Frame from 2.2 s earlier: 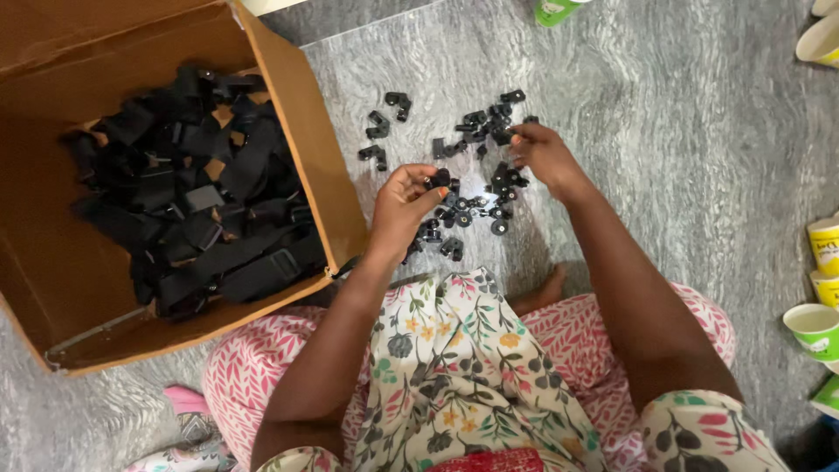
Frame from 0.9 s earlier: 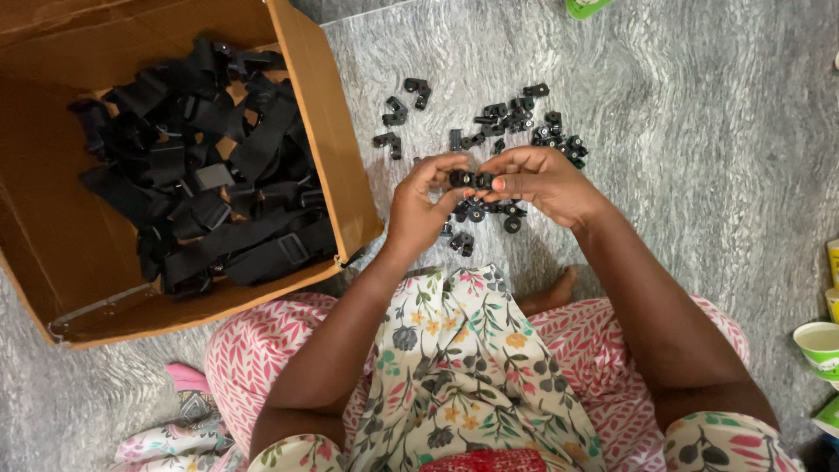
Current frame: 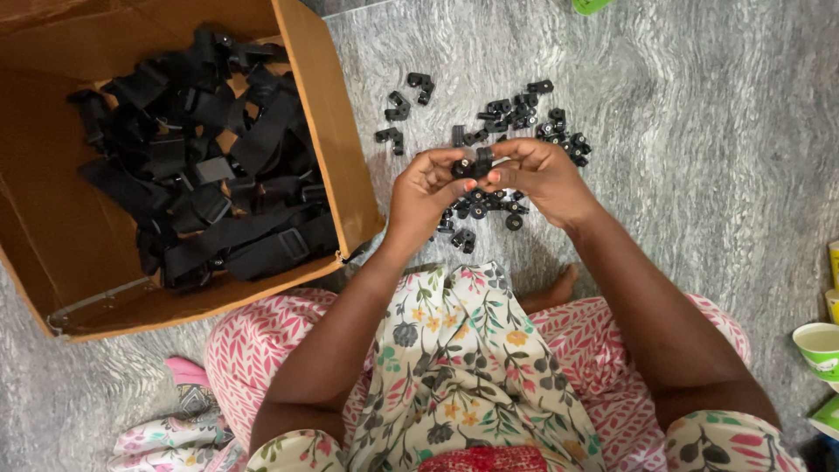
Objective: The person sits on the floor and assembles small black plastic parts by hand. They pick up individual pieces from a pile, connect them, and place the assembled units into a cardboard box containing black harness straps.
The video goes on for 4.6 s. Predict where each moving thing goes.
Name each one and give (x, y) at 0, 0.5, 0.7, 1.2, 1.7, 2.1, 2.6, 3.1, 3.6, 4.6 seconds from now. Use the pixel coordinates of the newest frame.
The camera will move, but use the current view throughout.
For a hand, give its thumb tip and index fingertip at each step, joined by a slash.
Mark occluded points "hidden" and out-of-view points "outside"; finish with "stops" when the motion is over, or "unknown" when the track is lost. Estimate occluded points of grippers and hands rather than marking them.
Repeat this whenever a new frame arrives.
black plastic connector with metal nut: (463, 168) (468, 174) (469, 177) (471, 182) (465, 175) (444, 157) (422, 163) (432, 189) (433, 192) hidden
black plastic hinge piece: (482, 161) (486, 161) (489, 160) (494, 164) (484, 160) (458, 154) (433, 171) (433, 172) (435, 175) hidden
left hand: (467, 184)/(461, 157) (480, 189)/(468, 158) (481, 191)/(471, 161) (482, 192)/(476, 166) (481, 186)/(466, 150) (453, 170)/(441, 146) (418, 171)/(418, 158) (420, 187)/(417, 167) (415, 175)/(429, 160) (451, 158)/(460, 155)
right hand: (493, 173)/(486, 154) (493, 179)/(486, 158) (493, 179)/(484, 158) (495, 179)/(488, 157) (492, 179)/(485, 158) (494, 170)/(488, 152) (490, 158)/(486, 151) (486, 160)/(480, 155) (506, 145)/(500, 142) (512, 180)/(492, 154)

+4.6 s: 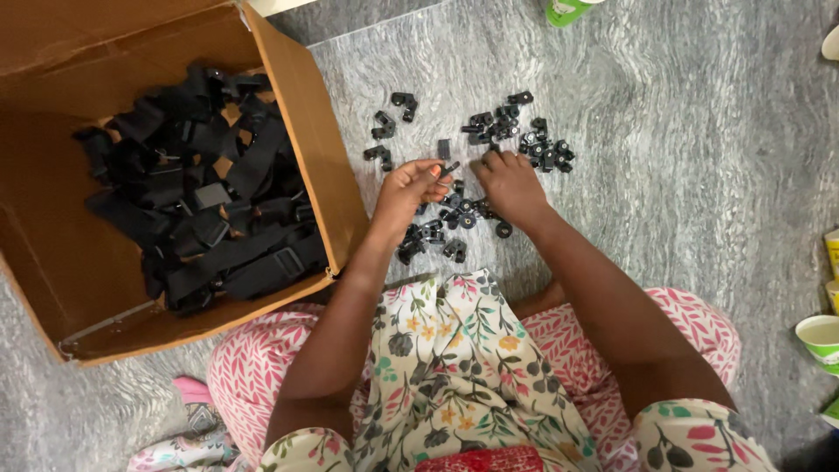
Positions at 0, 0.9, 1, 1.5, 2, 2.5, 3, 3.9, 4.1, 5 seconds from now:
small black plastic knob: (447, 170) (462, 168) (463, 166) (459, 164) (456, 174) (455, 173) (443, 149) (413, 172) (414, 172) (426, 166)
black plastic hinge piece: (493, 152) (480, 168) (479, 168) (477, 168) (468, 171) (465, 167) (444, 162) (401, 186) (402, 187) hidden
left hand: (433, 169)/(442, 166) (453, 185)/(454, 164) (451, 186)/(454, 166) (448, 183)/(454, 170) (450, 185)/(448, 160) (449, 186)/(443, 154) (433, 175)/(427, 152) (391, 189)/(388, 179) (391, 186)/(388, 177) (412, 179)/(414, 167)
right hand: (495, 188)/(474, 164) (481, 183)/(474, 157) (480, 182)/(473, 156) (478, 182)/(473, 157) (467, 194)/(464, 169) (467, 186)/(472, 146) (466, 186)/(473, 149) (483, 163)/(488, 144) (482, 163)/(486, 145) (476, 167)/(480, 151)

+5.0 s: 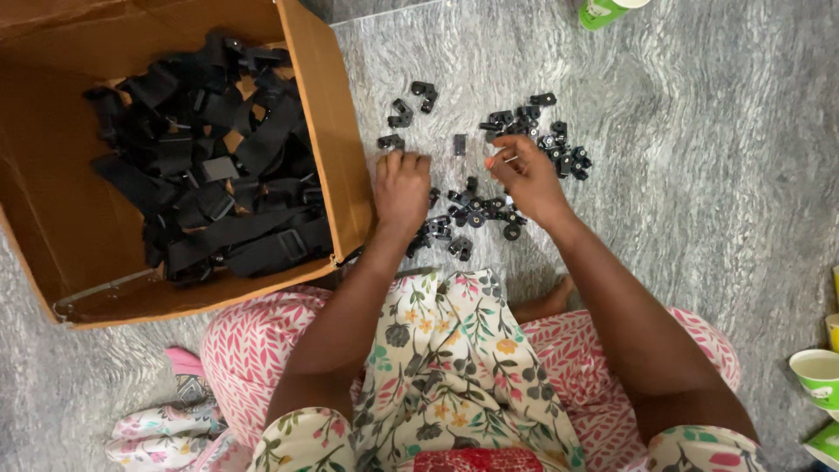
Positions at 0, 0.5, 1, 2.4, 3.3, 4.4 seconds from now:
small black plastic knob: (437, 158) (446, 155) (446, 168) (457, 151) (447, 132) (447, 132)
black plastic connector with metal nut: hidden hidden hidden hidden (470, 193) (458, 164)
left hand: (422, 170)/(425, 158) (437, 165)/(445, 145) (450, 178)/(454, 159) (448, 174)/(443, 140) (473, 207)/(475, 183) (458, 174)/(462, 166)
right hand: (488, 163)/(494, 146) (515, 174)/(516, 163) (509, 198)/(511, 182) (488, 214)/(493, 192) (480, 208)/(483, 188) (529, 194)/(531, 178)

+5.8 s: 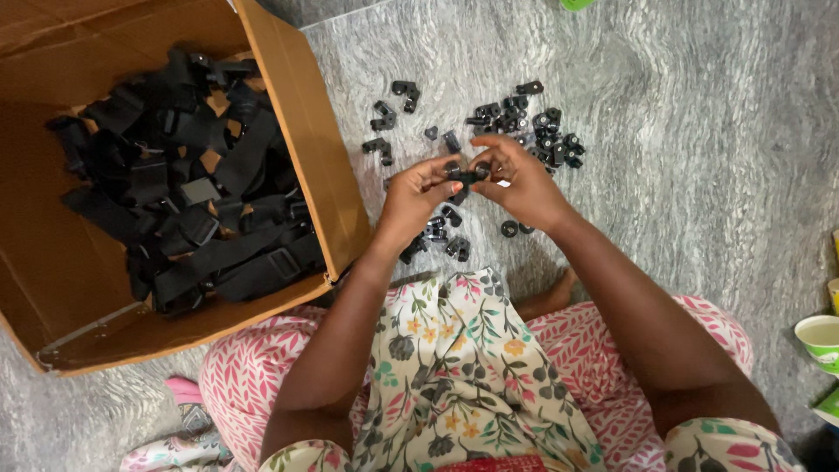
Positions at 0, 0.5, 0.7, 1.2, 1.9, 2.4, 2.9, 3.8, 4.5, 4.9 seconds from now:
black plastic connector with metal nut: (458, 174) (460, 174) (462, 174) (463, 177) (477, 225) (477, 233) stops
black plastic hinge piece: (481, 170) (481, 172) (482, 171) (482, 177) hidden hidden hidden (492, 231) stops
left hand: (458, 187)/(459, 159) (460, 187)/(461, 160) (460, 188)/(462, 160) (463, 195)/(449, 141) (450, 171)/(436, 136) (459, 173)/(448, 142) (472, 227)/(472, 229) (465, 207)/(468, 203) (444, 220)/(449, 215) (449, 217)/(453, 212)
right hand: (475, 190)/(473, 144) (474, 189)/(469, 146) (470, 190)/(467, 147) (471, 190)/(467, 171) (488, 239)/(489, 224) (486, 242)/(492, 233) (501, 220)/(502, 209) (516, 218)/(514, 193) (501, 204)/(515, 181) (484, 193)/(479, 168)

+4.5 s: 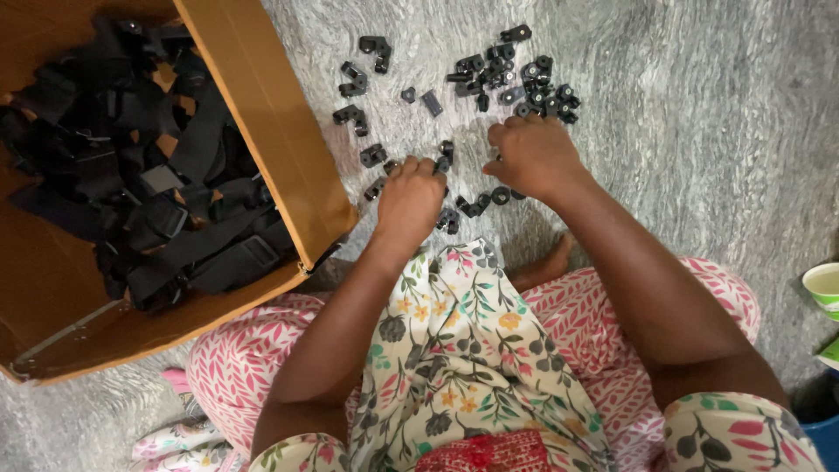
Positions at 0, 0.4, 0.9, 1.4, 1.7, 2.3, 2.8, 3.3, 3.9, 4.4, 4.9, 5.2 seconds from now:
black plastic connector with metal nut: hidden hidden (443, 158) (431, 142) (431, 144) (422, 138) (433, 135) (438, 137) (429, 144) (428, 147) stops
black plastic hinge piece: hidden hidden hidden (444, 159) (444, 159) (448, 158) (462, 116) (453, 123) (452, 136) (454, 140) stops
black plastic hinge piece: hidden hidden (469, 147) (484, 133) (485, 128) (473, 156) stops
left hand: (428, 195)/(433, 189) (434, 191)/(438, 185) (439, 178)/(439, 175) (422, 144)/(423, 136) (415, 146)/(423, 128) (407, 139)/(414, 120) (424, 144)/(425, 118) (420, 139)/(432, 128) (414, 133)/(430, 145) (411, 133)/(431, 147) stops
right hand: (488, 174)/(502, 147) (469, 163)/(462, 136) (468, 155)/(460, 132) (478, 144)/(474, 132) (482, 140)/(487, 113) (455, 168)/(452, 153) (469, 137)/(462, 105) (456, 144)/(448, 110) (460, 144)/(448, 125) (466, 147)/(453, 126) (462, 151)/(450, 131) (456, 154)/(447, 133)

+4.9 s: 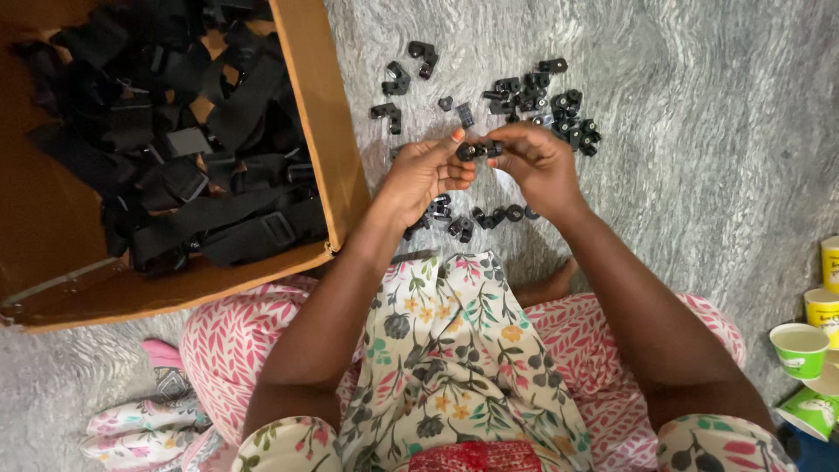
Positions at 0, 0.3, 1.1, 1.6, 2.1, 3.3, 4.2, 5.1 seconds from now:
black plastic connector with metal nut: (467, 152) (470, 154) (463, 185) (463, 183) (461, 184) (461, 184) (461, 184) hidden
black plastic hinge piece: (492, 149) (487, 149) (468, 172) (461, 171) (460, 172) (460, 172) (460, 172) hidden
black plastic connector with metal nut: hidden hidden hidden hidden hidden (474, 147) (458, 135) (481, 146)
left hand: (456, 135)/(471, 152) (457, 136)/(469, 157) (432, 119)/(439, 113) (438, 124)/(445, 116) (442, 124)/(449, 116) (481, 159)/(478, 134) (470, 146)/(462, 128) (481, 155)/(484, 134)
right hand: (498, 160)/(492, 138) (491, 161)/(488, 139) (471, 187)/(472, 170) (477, 176)/(476, 166) (519, 155)/(501, 137) (520, 147)/(533, 144) (561, 153)/(557, 142) (516, 167)/(513, 143)

